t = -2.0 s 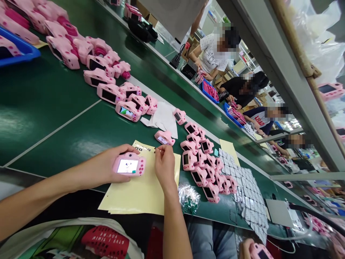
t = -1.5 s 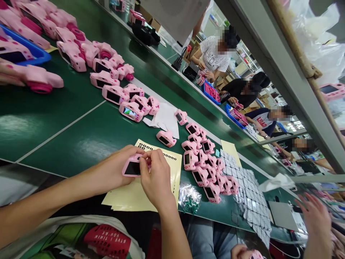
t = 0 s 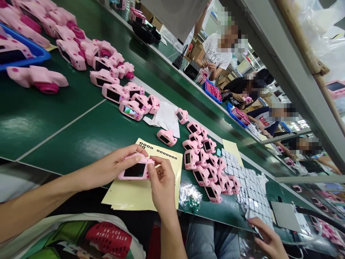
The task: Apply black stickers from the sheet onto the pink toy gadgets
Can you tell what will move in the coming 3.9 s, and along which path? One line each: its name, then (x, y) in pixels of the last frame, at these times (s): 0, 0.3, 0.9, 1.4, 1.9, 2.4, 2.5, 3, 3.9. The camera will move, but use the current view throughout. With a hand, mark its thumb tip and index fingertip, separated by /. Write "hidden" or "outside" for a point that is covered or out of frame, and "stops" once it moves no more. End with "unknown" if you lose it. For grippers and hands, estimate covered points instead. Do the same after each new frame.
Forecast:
pink toy camera: (136, 168) (136, 167) (122, 138) stops
pink toy camera: (167, 138) (167, 138) (167, 139) (137, 167) (137, 167) (139, 171) (139, 171) (138, 172) (135, 171)
left hand: (145, 156)/(148, 161) (141, 153)/(148, 157) (121, 129)/(129, 129) (145, 180)/(147, 157) (144, 179)/(146, 157) (147, 182)/(149, 160) (149, 182)/(151, 161) (147, 177)/(151, 159) (143, 162)/(142, 161)
right hand: (151, 165)/(151, 157) (150, 163)/(149, 159) (174, 141)/(173, 137) (163, 152)/(160, 152) (162, 151)/(160, 152) (149, 161)/(147, 161) (149, 162)/(147, 162) (148, 166)/(144, 164) (150, 171)/(147, 162)

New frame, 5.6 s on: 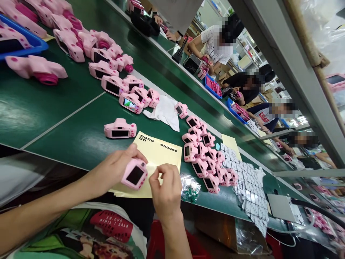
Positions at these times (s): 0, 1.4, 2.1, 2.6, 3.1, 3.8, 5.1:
pink toy camera: (120, 130) (120, 130) (136, 150) (137, 157) (136, 157) (134, 157) (177, 123)
pink toy camera: (135, 175) (177, 135) stops
left hand: (138, 142)/(144, 162) (130, 138)/(130, 119) (140, 157)/(145, 139) (140, 164)/(148, 147) unknown
right hand: (162, 172)/(156, 173) (183, 142)/(181, 137) (146, 159)/(144, 151) (146, 167)/(142, 168) (171, 164)/(165, 163) (186, 193)/(180, 191) (188, 122)/(187, 118)

